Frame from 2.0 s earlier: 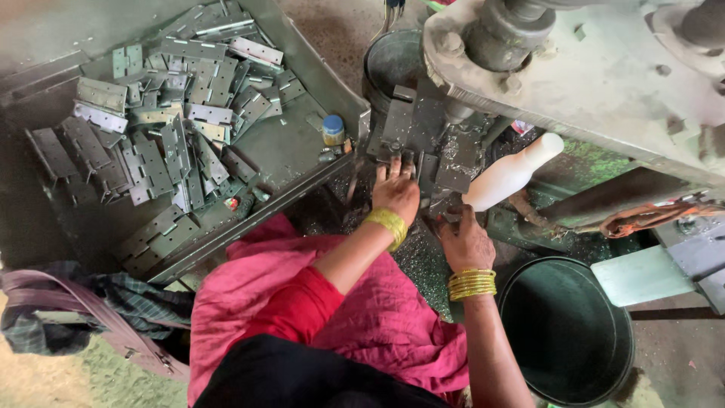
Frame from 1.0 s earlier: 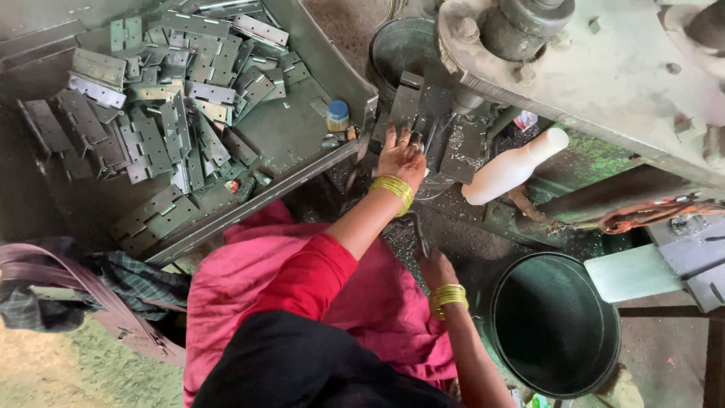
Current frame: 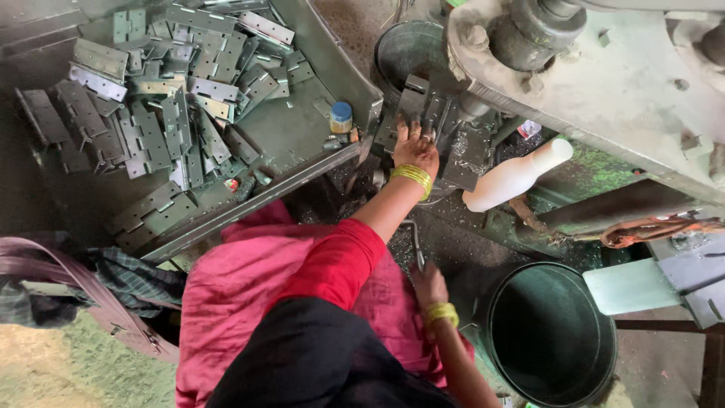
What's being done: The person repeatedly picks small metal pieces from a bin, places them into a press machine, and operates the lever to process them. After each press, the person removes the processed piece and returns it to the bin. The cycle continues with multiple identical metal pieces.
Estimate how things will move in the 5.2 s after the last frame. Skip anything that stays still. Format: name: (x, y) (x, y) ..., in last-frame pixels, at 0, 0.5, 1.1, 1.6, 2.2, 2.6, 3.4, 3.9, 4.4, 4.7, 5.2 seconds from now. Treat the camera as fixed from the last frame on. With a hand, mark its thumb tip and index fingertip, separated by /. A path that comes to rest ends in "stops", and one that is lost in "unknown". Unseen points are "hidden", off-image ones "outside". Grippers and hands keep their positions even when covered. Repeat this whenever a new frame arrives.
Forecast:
steel butt hinge: (439, 120) (443, 118) (456, 116) hidden hidden hidden hidden hidden hidden hidden hidden
steel butt hinge: (177, 124) (177, 124) (177, 124) (181, 121) (288, 127) (450, 118) (448, 127) (446, 120) (447, 111) (445, 120) (445, 126)
steel butt hinge: (213, 137) (213, 137) (213, 137) (253, 144) (294, 151) (235, 169) stops
bent metal press lever: (418, 252) (422, 258) (430, 256) (439, 235) (440, 230) (445, 232) (433, 239) (421, 250) (417, 252) (431, 232) (440, 229)
left hand: (431, 144)/(429, 124) (429, 141)/(423, 132) (442, 142)/(443, 128) (245, 139)/(235, 129) (274, 138)/(270, 125) (425, 179)/(423, 161) (425, 158)/(422, 143) (432, 155)/(434, 132) (434, 138)/(432, 123) (429, 161)/(426, 133) (432, 163)/(430, 136)
right hand: (417, 260)/(426, 266) (418, 269)/(429, 276) (418, 269)/(429, 273) (464, 218)/(475, 215) (462, 221)/(466, 220) (460, 224)/(465, 224) (427, 259)/(435, 263) (420, 262)/(428, 269) (414, 265)/(424, 272) (451, 236)/(466, 225) (463, 220)/(472, 216)

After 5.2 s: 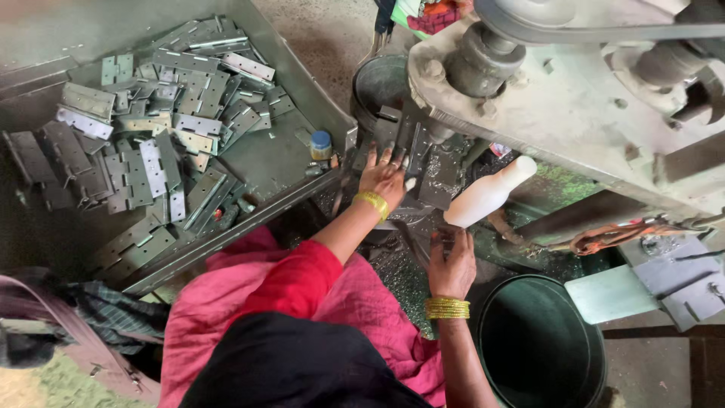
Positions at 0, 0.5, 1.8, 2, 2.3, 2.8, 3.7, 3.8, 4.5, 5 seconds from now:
steel butt hinge: (412, 147) (423, 152) (420, 156) (418, 147) (417, 140) (422, 123) hidden hidden hidden hidden
bent metal press lever: (416, 245) (422, 255) (409, 267) (412, 259) (407, 269) (405, 268) (447, 231) (445, 229) (429, 231) (418, 243)
left hand: (408, 183)/(405, 158) (436, 164)/(436, 154) (409, 178)/(408, 160) (401, 172)/(406, 153) (404, 167)/(405, 145) (410, 158)/(408, 138) (294, 276)/(295, 260) (293, 275)/(295, 260) (286, 269)/(289, 253) (210, 214)/(206, 207)
right hand: (436, 235)/(446, 230) (439, 235)/(446, 230) (402, 273)/(413, 281) (406, 277)/(418, 279) (401, 278)/(413, 285) (401, 280)/(413, 287) (473, 226)/(476, 226) (475, 226)/(479, 227) (452, 233)/(450, 231) (432, 260)/(436, 260)

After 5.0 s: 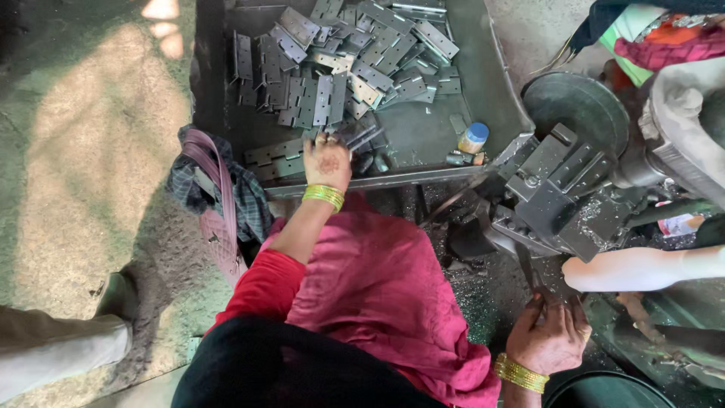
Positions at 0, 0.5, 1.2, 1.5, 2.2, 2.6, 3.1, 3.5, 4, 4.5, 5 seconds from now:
steel butt hinge: (358, 138) (396, 130) (576, 182) (566, 188) (576, 185) (570, 188) (581, 179) (588, 171) (584, 189) (588, 188) (570, 209)
bent metal press lever: (530, 272) (525, 274) (513, 301) (504, 298) (493, 308) (488, 307) (497, 305) (494, 299) (525, 291) (544, 288) (501, 302)
left hand: (340, 154)/(338, 146) (383, 128)/(380, 121) (520, 218)/(547, 208) (510, 259)/(535, 239) (526, 218)/(543, 203) (525, 217)/(544, 198) (544, 200)/(553, 186) (549, 194)/(554, 177) (536, 237)/(542, 204) (566, 219)/(563, 213) (540, 220)/(540, 213)
right hand: (540, 296)/(543, 299) (535, 299)/(542, 292) (504, 319)/(518, 316) (487, 307)/(518, 297) (482, 321)/(490, 330) (474, 317)/(484, 329) (481, 321)/(490, 331) (480, 312)/(488, 323) (547, 307)/(576, 297) (565, 285)/(577, 278) (493, 310)/(507, 310)

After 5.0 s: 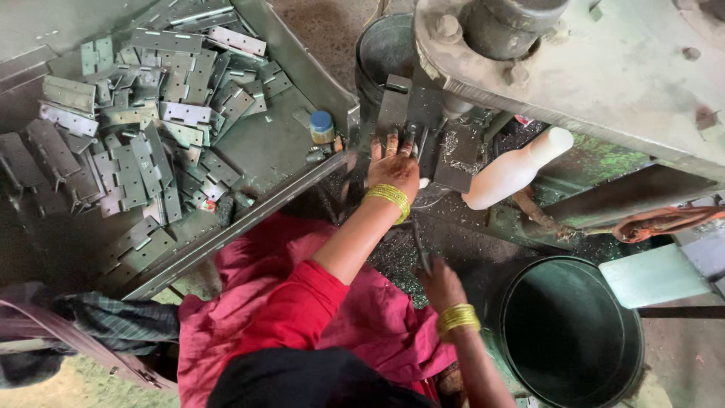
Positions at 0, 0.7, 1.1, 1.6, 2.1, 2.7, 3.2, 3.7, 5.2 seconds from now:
steel butt hinge: (421, 147) (419, 131) (425, 113) (435, 111) hidden hidden hidden hidden hidden
steel butt hinge: (153, 160) (153, 160) (153, 160) (153, 160) (122, 147) (395, 163) (407, 151) (408, 133) (408, 119)
bent metal press lever: (421, 249) (415, 253) (413, 251) (412, 264) (406, 235) (417, 234) (409, 257) (408, 256) (416, 245)
left hand: (412, 165)/(412, 156) (404, 159)/(411, 136) (407, 148)/(409, 134) (410, 138)/(403, 114) (191, 171)/(176, 158) (394, 166)/(394, 149) (407, 176)/(405, 157) (412, 163)/(408, 141) (401, 145)/(405, 120)
right hand: (418, 261)/(430, 253) (412, 268)/(423, 269) (407, 267)/(417, 270) (408, 277)/(420, 280) (446, 233)/(450, 219) (430, 246)/(444, 226) (408, 274)/(419, 274) (407, 267)/(420, 267) (425, 256)/(441, 240)

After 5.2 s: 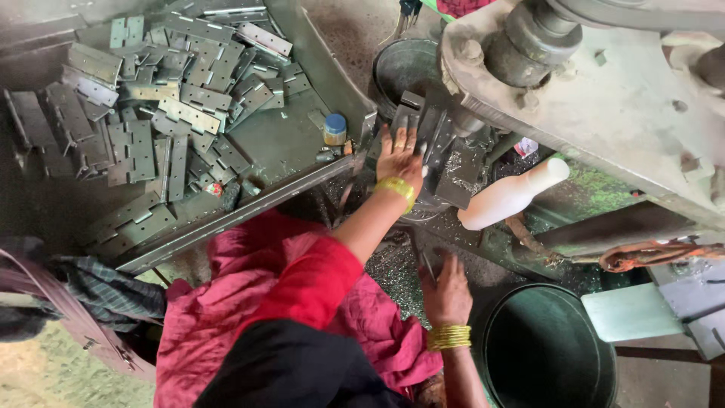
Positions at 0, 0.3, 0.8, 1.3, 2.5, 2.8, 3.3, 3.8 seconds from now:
steel butt hinge: (434, 134) (427, 162) (425, 179) (425, 166) (444, 117) hidden hidden hidden
bent metal press lever: (421, 256) (427, 245) (428, 243) (409, 272) (411, 268) (418, 300) (466, 186) (466, 186)
left hand: (416, 162)/(421, 141) (423, 194)/(425, 177) (418, 204)/(414, 181) (409, 186)/(413, 171) (413, 139)/(420, 116) (379, 244)/(384, 217) (340, 209)/(336, 171) (462, 369)/(485, 351)
right hand: (425, 272)/(441, 258) (442, 239)/(453, 229) (428, 250)/(439, 240) (402, 287)/(412, 289) (406, 280)/(419, 280) (414, 311)/(426, 306) (362, 165)/(360, 158) (376, 269)/(378, 263)

